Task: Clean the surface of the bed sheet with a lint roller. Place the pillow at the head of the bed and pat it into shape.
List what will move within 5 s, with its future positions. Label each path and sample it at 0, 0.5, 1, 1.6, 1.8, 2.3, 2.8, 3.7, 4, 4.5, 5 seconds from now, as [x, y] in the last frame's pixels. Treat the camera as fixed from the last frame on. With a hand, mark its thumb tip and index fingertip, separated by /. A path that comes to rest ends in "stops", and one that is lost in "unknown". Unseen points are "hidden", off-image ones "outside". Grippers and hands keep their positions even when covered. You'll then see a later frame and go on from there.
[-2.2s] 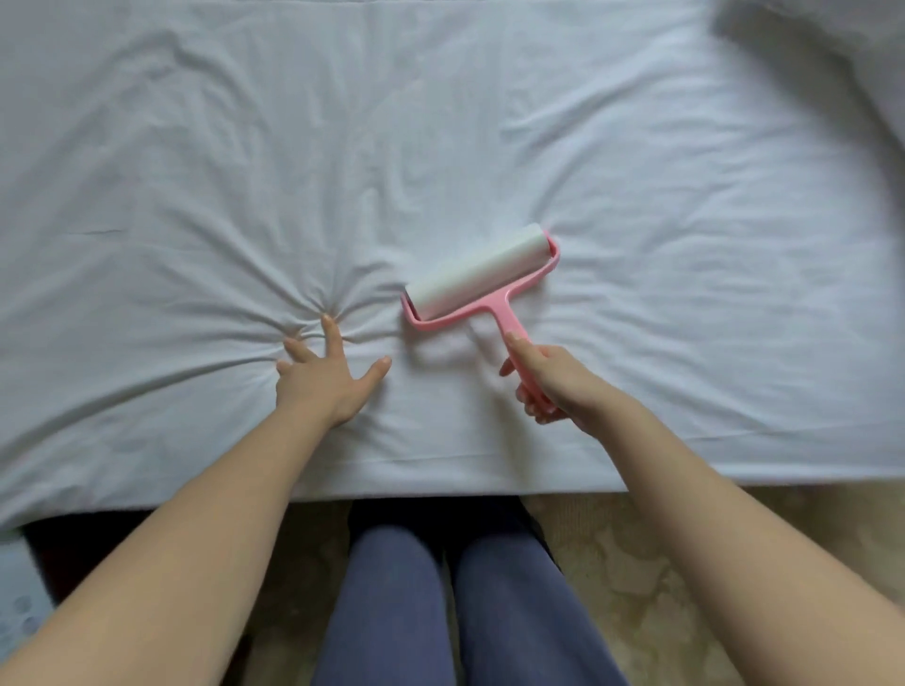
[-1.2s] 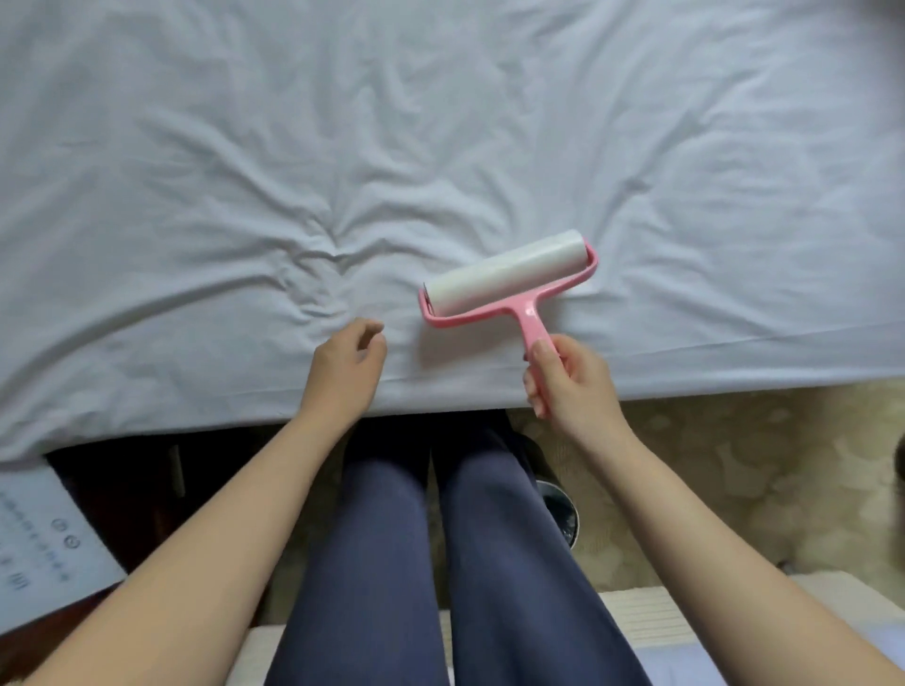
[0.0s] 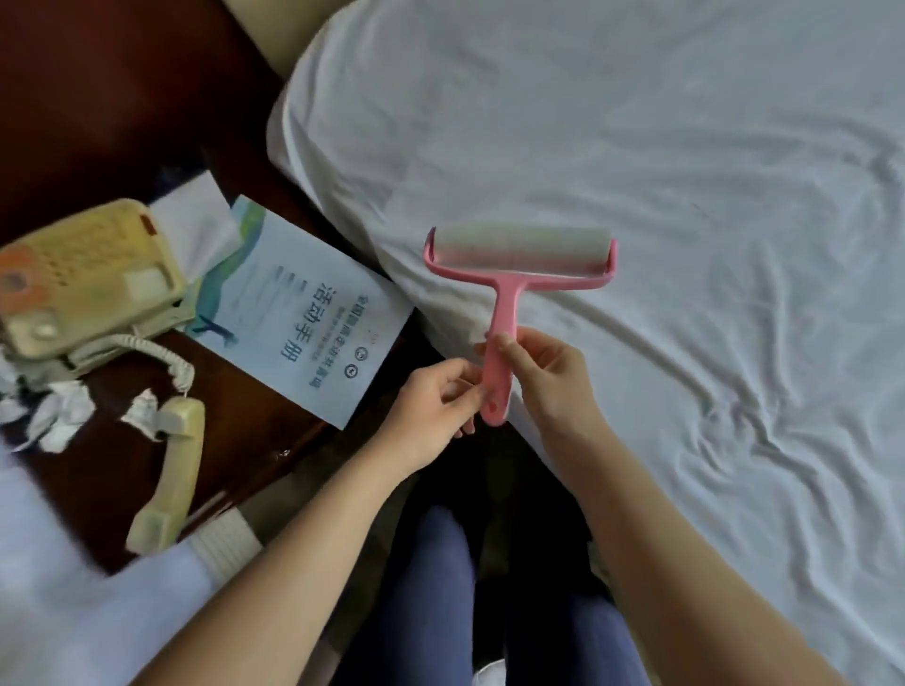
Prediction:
pink lint roller: [511, 280] [303, 294] [319, 313] [262, 309] stops
left hand: [497, 382]/[494, 393] [271, 357]/[275, 373] [276, 364]/[277, 381] [412, 284]/[403, 313] [628, 287]/[598, 309] outside outside outside outside outside unknown
right hand: [499, 331]/[481, 344] [252, 325]/[257, 344] [292, 340]/[289, 347] [525, 282]/[521, 299] [758, 286]/[740, 308] outside outside outside outside outside unknown

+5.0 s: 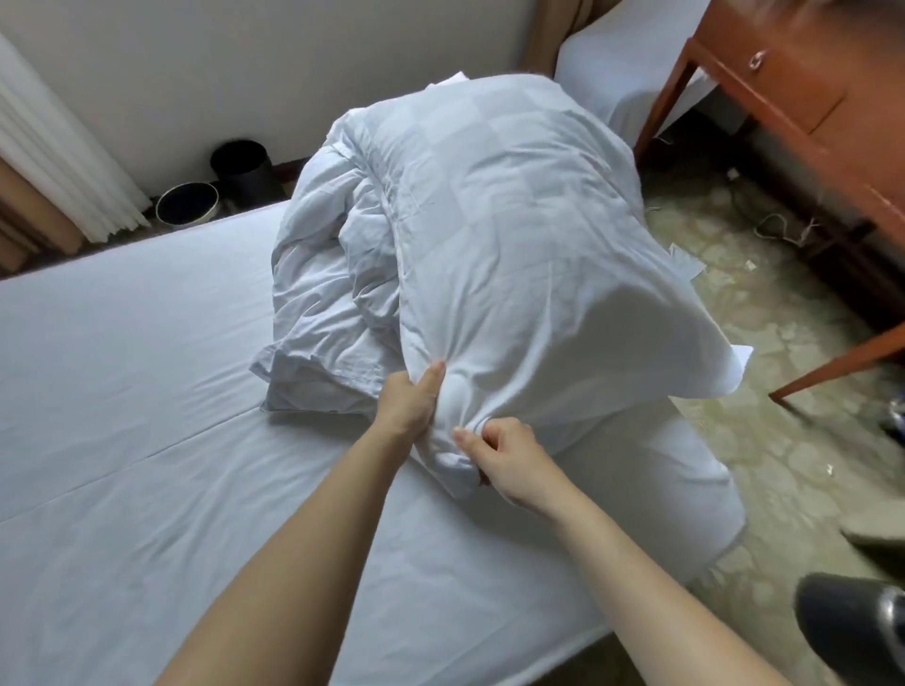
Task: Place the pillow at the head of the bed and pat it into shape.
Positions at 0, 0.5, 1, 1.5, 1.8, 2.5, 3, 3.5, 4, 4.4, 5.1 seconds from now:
white checkered pillow: [530, 262] [490, 298] [486, 301] [484, 307] [477, 318] [394, 464] outside outside outside outside outside
left hand: [441, 363]/[438, 377] [377, 429]/[364, 479] [384, 382]/[387, 403] [423, 258]/[363, 267] [422, 285]/[367, 264] [275, 511]/[252, 506] outside outside outside outside outside
right hand: [454, 427]/[485, 464] [540, 307]/[573, 291] [548, 280]/[597, 248] [549, 266]/[618, 229] [532, 287]/[586, 254] [433, 464]/[454, 448] outside/[340, 676] outside/[280, 682] [198, 666]/[286, 614] [201, 627]/[214, 650] outside

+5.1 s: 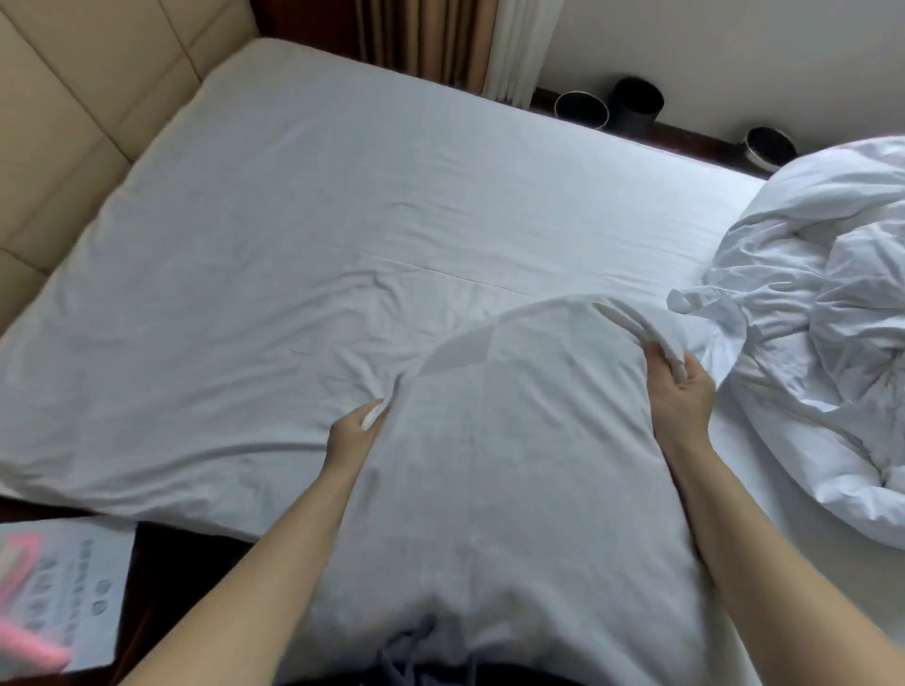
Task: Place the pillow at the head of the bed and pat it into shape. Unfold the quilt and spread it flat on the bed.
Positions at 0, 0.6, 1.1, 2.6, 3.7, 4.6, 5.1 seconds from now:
white checkered pillow: [516, 488] [167, 200] [121, 94] [162, 196] stops
left hand: [385, 414]/[382, 408] [51, 154]/[34, 146] outside [154, 324]/[146, 336] [649, 265]/[606, 251] outside outside
right hand: [651, 344]/[645, 345] [284, 61]/[307, 106] [227, 55]/[239, 65] [249, 310]/[260, 324] [767, 285]/[775, 292] outside outside

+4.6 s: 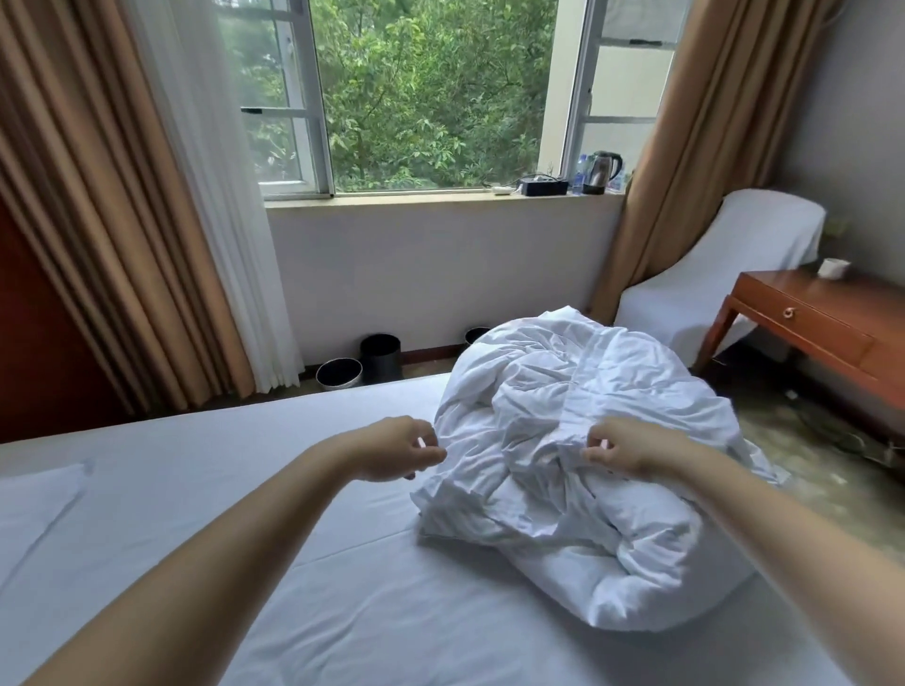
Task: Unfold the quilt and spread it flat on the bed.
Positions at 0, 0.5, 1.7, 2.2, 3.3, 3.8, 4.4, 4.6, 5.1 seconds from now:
white quilt: [580, 453] [580, 453] [609, 435] [603, 442] [603, 448] [609, 438] [543, 459] [479, 462] [499, 488]
left hand: [444, 451]/[437, 457] [550, 444]/[543, 452] [644, 454]/[640, 463] [689, 491]/[684, 493] [592, 467]/[604, 474] [537, 440]/[539, 458] [172, 466]/[183, 504] [92, 570]/[93, 607] [283, 585]/[315, 565]
right hand: [582, 450]/[591, 457] [651, 443]/[658, 434] [648, 465]/[668, 479] [648, 460]/[643, 433] [640, 464]/[639, 433] [605, 441]/[627, 447] [322, 464]/[356, 474] [205, 514]/[228, 532] [241, 578]/[252, 596]

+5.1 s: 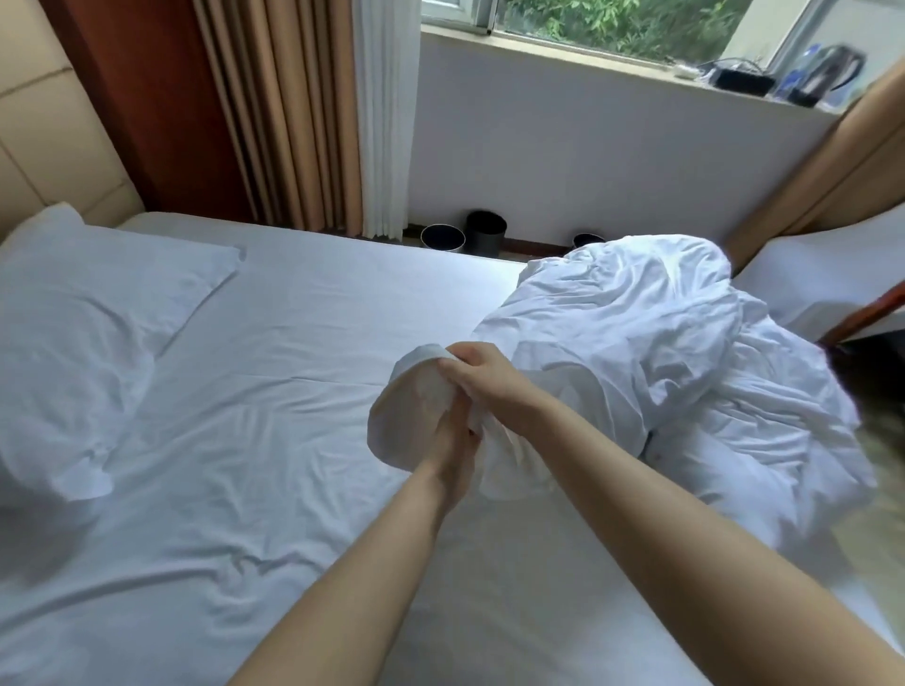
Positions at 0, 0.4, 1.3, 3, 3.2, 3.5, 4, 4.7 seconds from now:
white quilt: [651, 375] [680, 371] [707, 407] [514, 259] [456, 242] [454, 297] [501, 322] [508, 340]
left hand: [465, 382]/[483, 378] [502, 394]/[495, 414] [527, 391]/[524, 401] [248, 268]/[249, 266] [236, 289]/[242, 293] [273, 323]/[278, 319] [405, 423]/[407, 424] [451, 481]/[452, 494]
right hand: [443, 363]/[458, 378] [580, 418]/[593, 372] [685, 494]/[726, 488] [307, 115]/[315, 125] [228, 137]/[235, 141] [310, 272]/[315, 275] [515, 407]/[523, 411] [520, 422]/[519, 430]

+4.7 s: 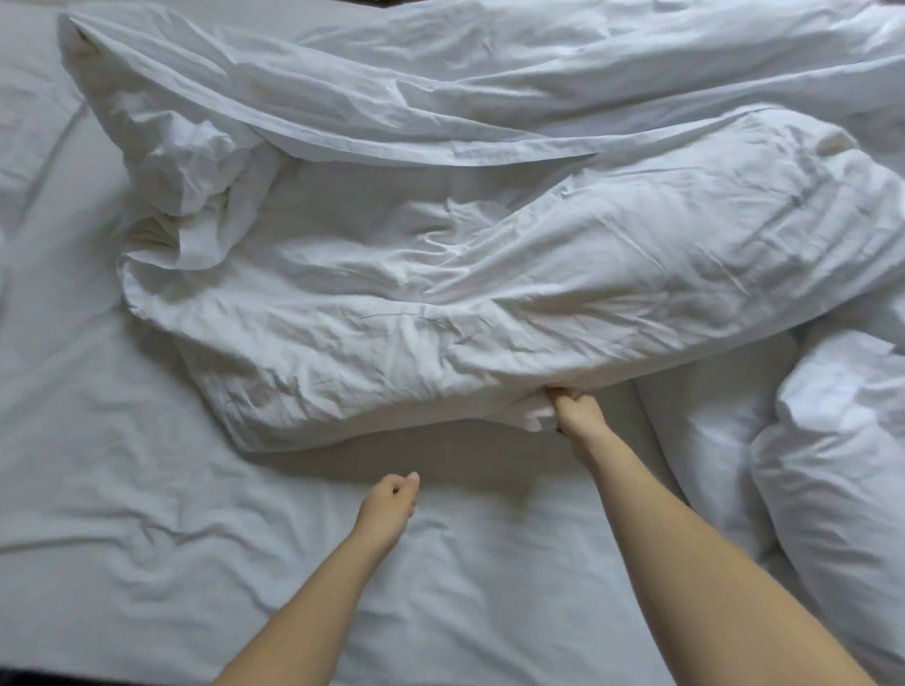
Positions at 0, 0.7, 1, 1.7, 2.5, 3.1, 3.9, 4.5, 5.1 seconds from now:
white quilt: [552, 226] [738, 376] [750, 431] [464, 648] outside [659, 553] [690, 463] [468, 394] outside
left hand: [419, 472]/[416, 498] [468, 587]/[465, 553] outside unknown
right hand: [546, 379]/[544, 388] outside outside/[621, 665] outside unknown

